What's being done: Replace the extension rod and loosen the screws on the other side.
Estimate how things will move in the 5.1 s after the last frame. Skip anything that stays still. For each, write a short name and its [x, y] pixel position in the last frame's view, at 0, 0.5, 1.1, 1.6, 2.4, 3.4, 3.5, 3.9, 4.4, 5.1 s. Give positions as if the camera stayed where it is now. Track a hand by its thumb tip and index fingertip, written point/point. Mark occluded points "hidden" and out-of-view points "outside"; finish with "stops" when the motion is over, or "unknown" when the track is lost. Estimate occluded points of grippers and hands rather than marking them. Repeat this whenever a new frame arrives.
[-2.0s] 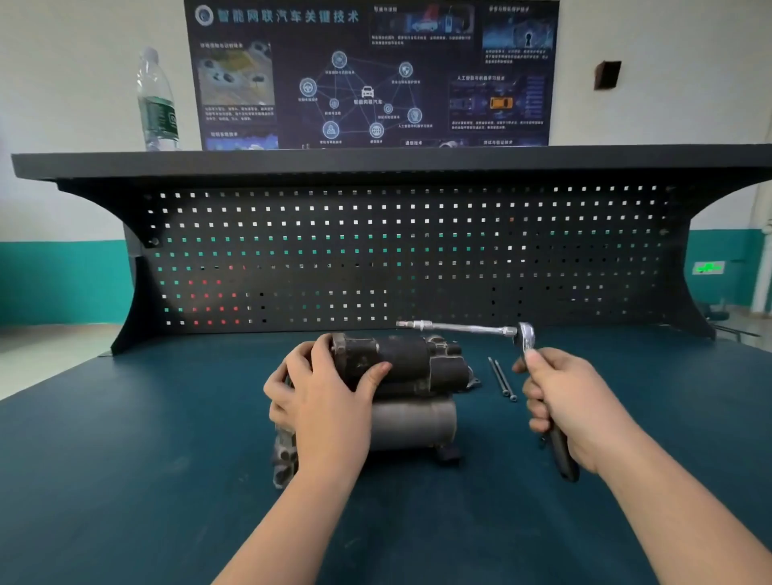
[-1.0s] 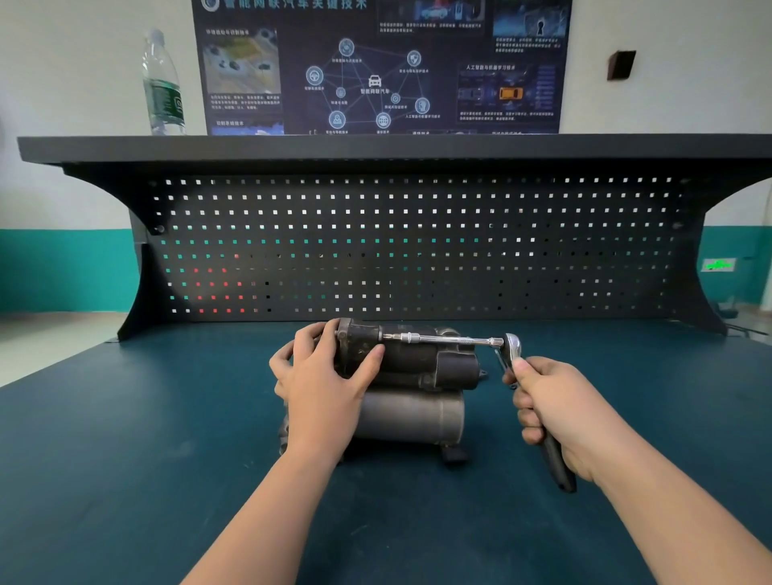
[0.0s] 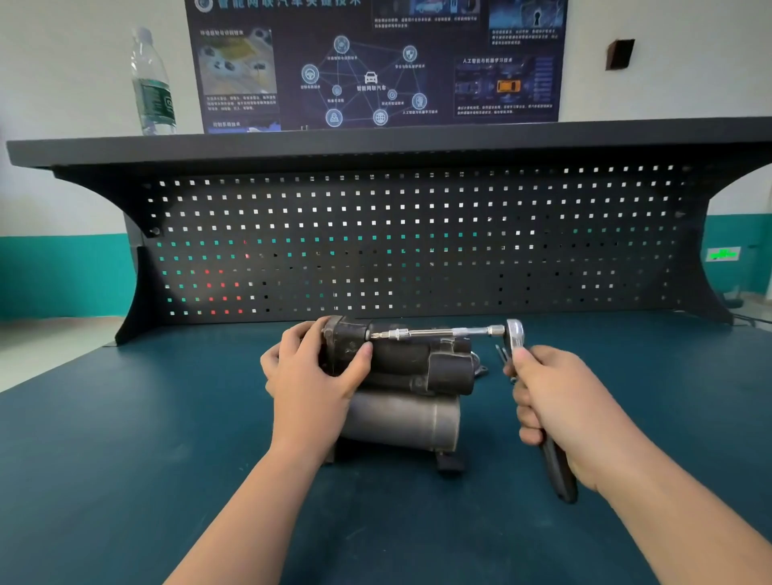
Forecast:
ratchet wrench with extension rod: [519, 353] [515, 368] [518, 345] [515, 384] [558, 360] [561, 369] [542, 365] [520, 357] [509, 358] [519, 337]
left hand: [367, 344]/[342, 315] [363, 327]/[328, 314] [454, 325]/[470, 319] [480, 317]/[480, 334] [505, 348]/[507, 347] [493, 355]/[507, 352] [478, 360]/[489, 359] [471, 357]/[467, 361] [473, 351]/[473, 354] [487, 344]/[493, 327]
right hand: [515, 352]/[506, 380] [499, 348]/[502, 390] [503, 331]/[511, 376] [490, 380]/[496, 418] [541, 403]/[541, 396] [525, 338]/[517, 362] [527, 321]/[510, 348] [515, 308]/[490, 325] [501, 313]/[478, 330] [521, 290]/[504, 302]

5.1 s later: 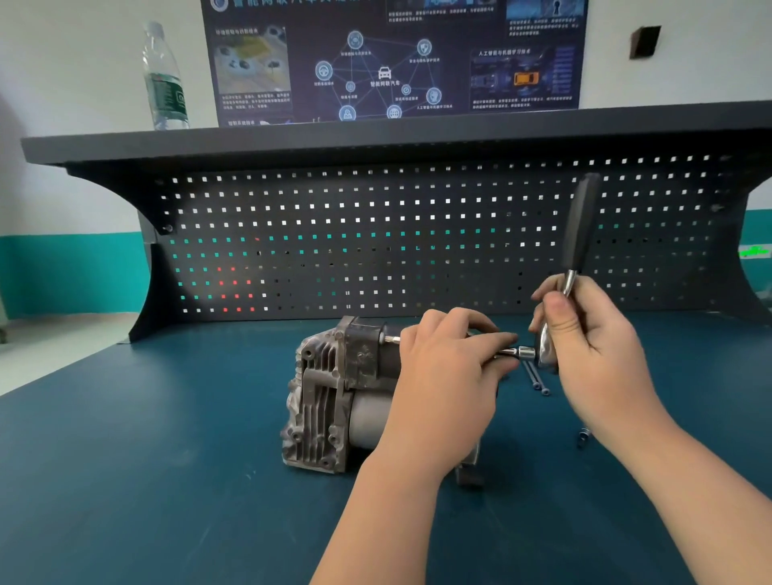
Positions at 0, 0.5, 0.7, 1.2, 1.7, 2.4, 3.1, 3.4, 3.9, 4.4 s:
ratchet wrench with extension rod: [550, 343] [545, 342] [544, 342] [538, 363] [540, 353] [541, 359] [548, 341] [547, 350] [548, 337] [548, 351]
left hand: [513, 349]/[519, 331] [510, 347]/[515, 338] [499, 333]/[505, 327] [497, 337]/[522, 369] [487, 338]/[501, 352] [484, 338]/[501, 353] [489, 330]/[507, 357] [490, 337]/[501, 353] [487, 331]/[503, 350] [487, 338]/[499, 352]
right hand: [555, 290]/[534, 303] [527, 316]/[530, 342] [524, 313]/[514, 334] [516, 334]/[517, 358] [514, 330]/[521, 349] [517, 331]/[516, 346] [544, 292]/[539, 271] [546, 294]/[532, 306] [545, 294]/[539, 272] [549, 297]/[536, 310]

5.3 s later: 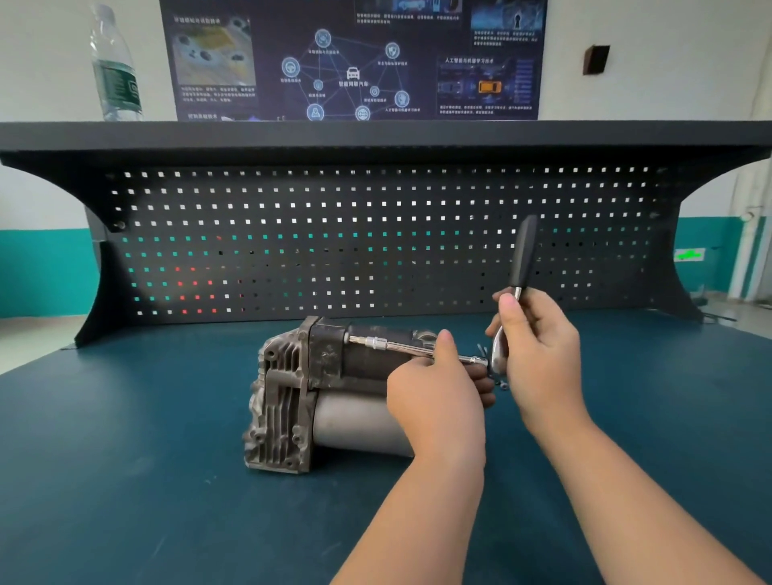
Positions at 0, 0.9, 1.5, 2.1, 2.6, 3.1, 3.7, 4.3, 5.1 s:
ratchet wrench with extension rod: [499, 350] [497, 364] [497, 367] [500, 350] [500, 339] stops
left hand: [445, 332]/[474, 365] [444, 340]/[463, 355] [443, 338]/[460, 351] [443, 329]/[462, 365] [444, 328]/[459, 345] [444, 331]/[459, 346] [442, 330]/[460, 349] stops
right hand: [507, 294]/[493, 309] [478, 338]/[479, 348] [479, 340]/[476, 348] [501, 292]/[484, 291] [509, 286]/[487, 268] [497, 300]/[482, 310] [489, 303]/[483, 288] [491, 300]/[485, 280] [503, 289]/[485, 292]

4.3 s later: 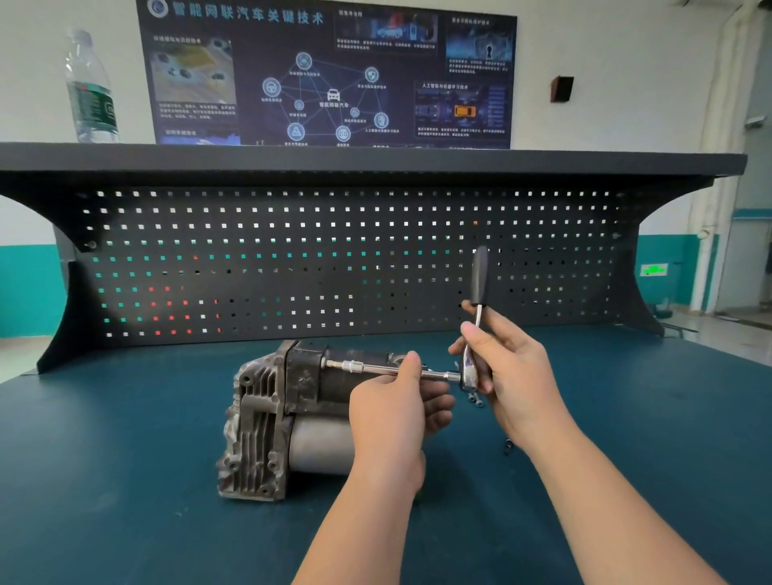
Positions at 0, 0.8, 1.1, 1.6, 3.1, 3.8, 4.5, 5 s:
right hand: [462, 323]/[456, 303] [472, 312]/[455, 316] [453, 353]/[449, 363] [471, 322]/[455, 317] [483, 310]/[464, 318] [481, 316]/[461, 321] [485, 305]/[467, 304] [472, 319]/[456, 323]

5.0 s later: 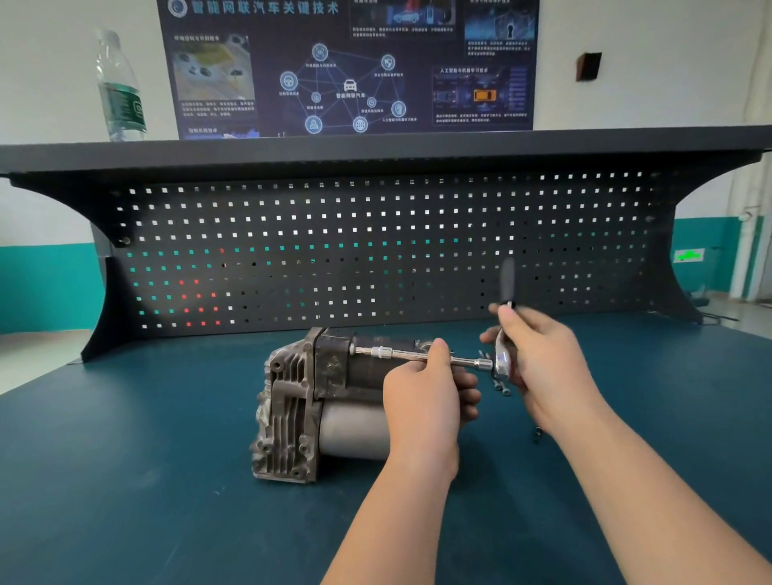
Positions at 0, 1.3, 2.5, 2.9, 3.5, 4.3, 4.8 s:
right hand: [500, 304]/[483, 309] [510, 295]/[490, 311] [508, 290]/[499, 289] [489, 336]/[487, 346] [489, 331]/[478, 342] [493, 315]/[479, 327] [483, 336]/[481, 350]

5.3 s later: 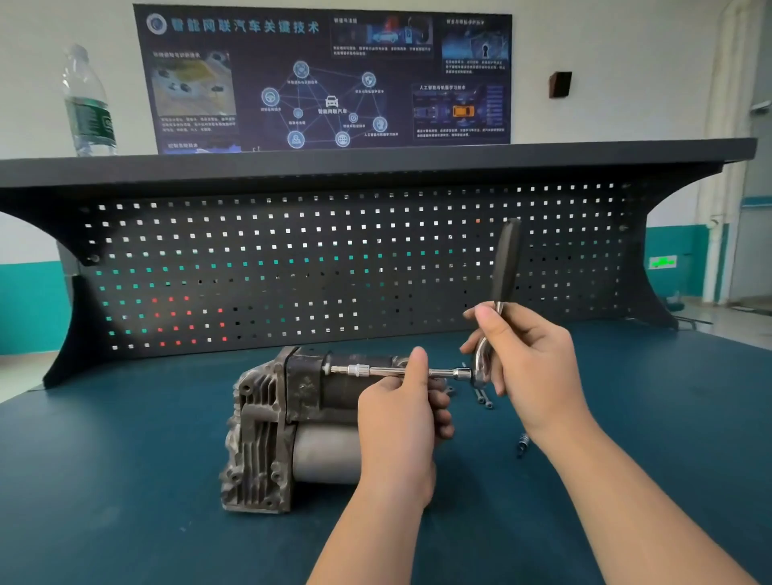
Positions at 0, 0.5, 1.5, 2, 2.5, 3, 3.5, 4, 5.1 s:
ratchet wrench with extension rod: [481, 358] [479, 374] [483, 362] [480, 379] [482, 380] [486, 365] [485, 369] [483, 386] [481, 383]
right hand: [481, 304]/[465, 321] [458, 346]/[457, 360] [471, 317]/[467, 332] [455, 355]/[463, 368] [461, 353]/[460, 364] [491, 331]/[476, 324] [473, 325]/[466, 329] [460, 361]/[464, 372] [456, 365]/[451, 367]

